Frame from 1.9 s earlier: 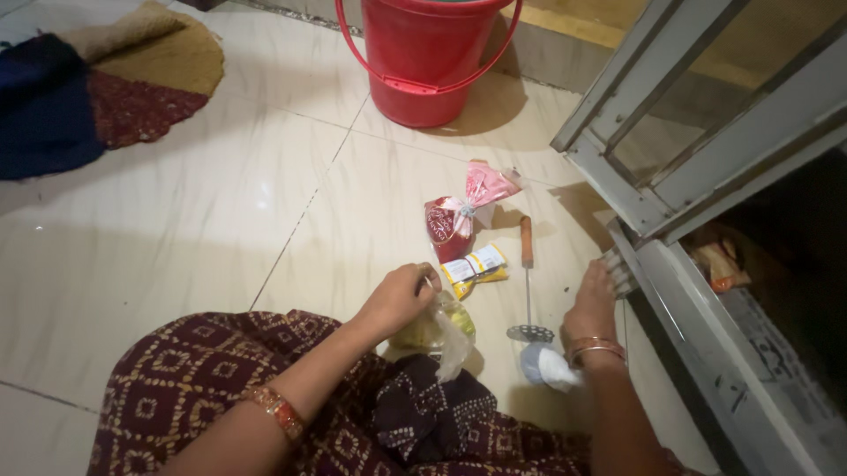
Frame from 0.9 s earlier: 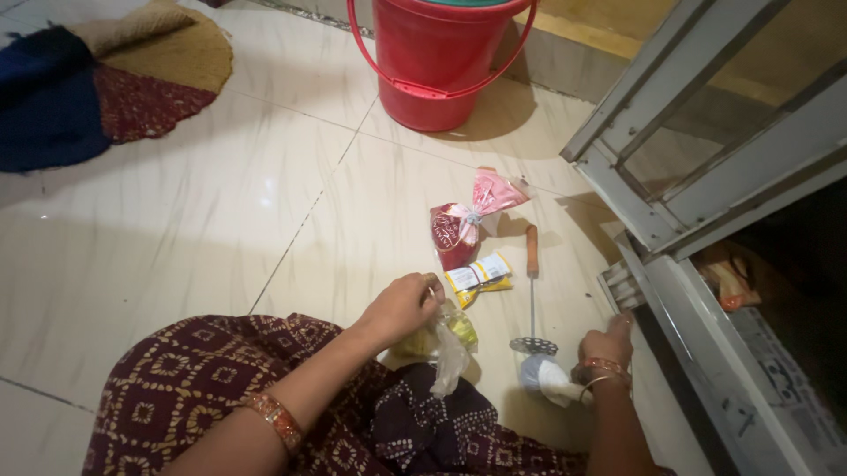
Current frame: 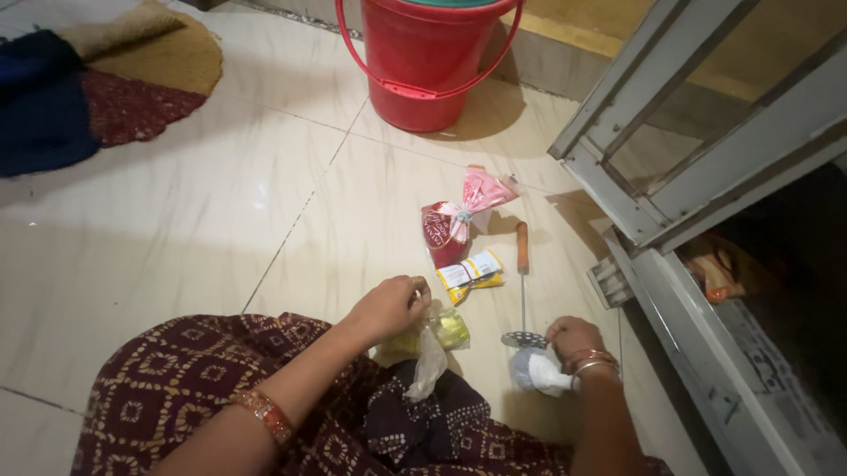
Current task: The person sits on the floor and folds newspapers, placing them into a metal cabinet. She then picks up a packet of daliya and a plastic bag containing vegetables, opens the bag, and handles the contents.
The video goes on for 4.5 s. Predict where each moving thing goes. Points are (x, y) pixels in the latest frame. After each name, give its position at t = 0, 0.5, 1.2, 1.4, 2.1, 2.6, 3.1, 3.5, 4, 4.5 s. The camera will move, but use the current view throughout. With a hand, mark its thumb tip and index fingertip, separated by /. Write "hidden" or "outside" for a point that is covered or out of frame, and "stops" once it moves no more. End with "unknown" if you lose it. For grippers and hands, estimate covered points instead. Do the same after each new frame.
clear plastic bag with green vegetables: (431, 337) (428, 336) (430, 337) (429, 336) (430, 335) (433, 327) (418, 343) (425, 334) (445, 324) (438, 320)
left hand: (427, 300)/(423, 297) (425, 302)/(424, 297) (425, 303)/(425, 298) (425, 301)/(424, 297) (426, 292)/(426, 285) (429, 295)/(435, 283) (432, 303)/(437, 286) (396, 256)/(403, 247) (440, 325)/(448, 296) (444, 287)/(439, 275)
right hand: (562, 337)/(549, 338) (564, 327)/(563, 309) (576, 265)/(582, 270) (545, 250)/(557, 234) (517, 258)/(520, 246) (461, 327)/(456, 299) (444, 323)/(452, 309) (464, 326)/(470, 317) (492, 303)/(477, 291) (461, 322)/(469, 296)

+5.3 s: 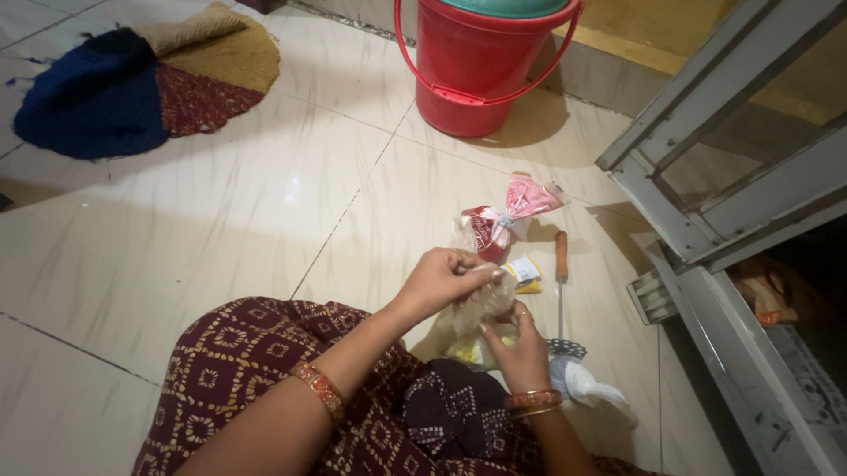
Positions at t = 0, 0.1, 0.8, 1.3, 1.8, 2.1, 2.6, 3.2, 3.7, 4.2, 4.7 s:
clear plastic bag with green vegetables: (479, 317) (474, 318) (488, 349) (481, 304) (488, 318) (493, 321) (472, 302) (428, 245) (441, 278) (428, 275) (424, 292)
left hand: (494, 274)/(493, 277) (481, 255)/(484, 267) (483, 382)/(525, 318) (480, 263)/(476, 261) (492, 322)/(477, 274) (493, 318)/(502, 263) (472, 275)/(476, 228) (385, 176)/(365, 138) (413, 247)/(409, 200) (431, 211)/(438, 218) (423, 229)/(433, 231)
right hand: (482, 327)/(506, 298) (483, 327)/(501, 308) (497, 326)/(510, 294) (483, 325)/(501, 303) (511, 308)/(521, 288) (493, 309)/(513, 276) (487, 281)/(504, 240) (524, 237)/(529, 232) (511, 268)/(519, 234) (524, 263)/(529, 209) (454, 260)/(449, 236)

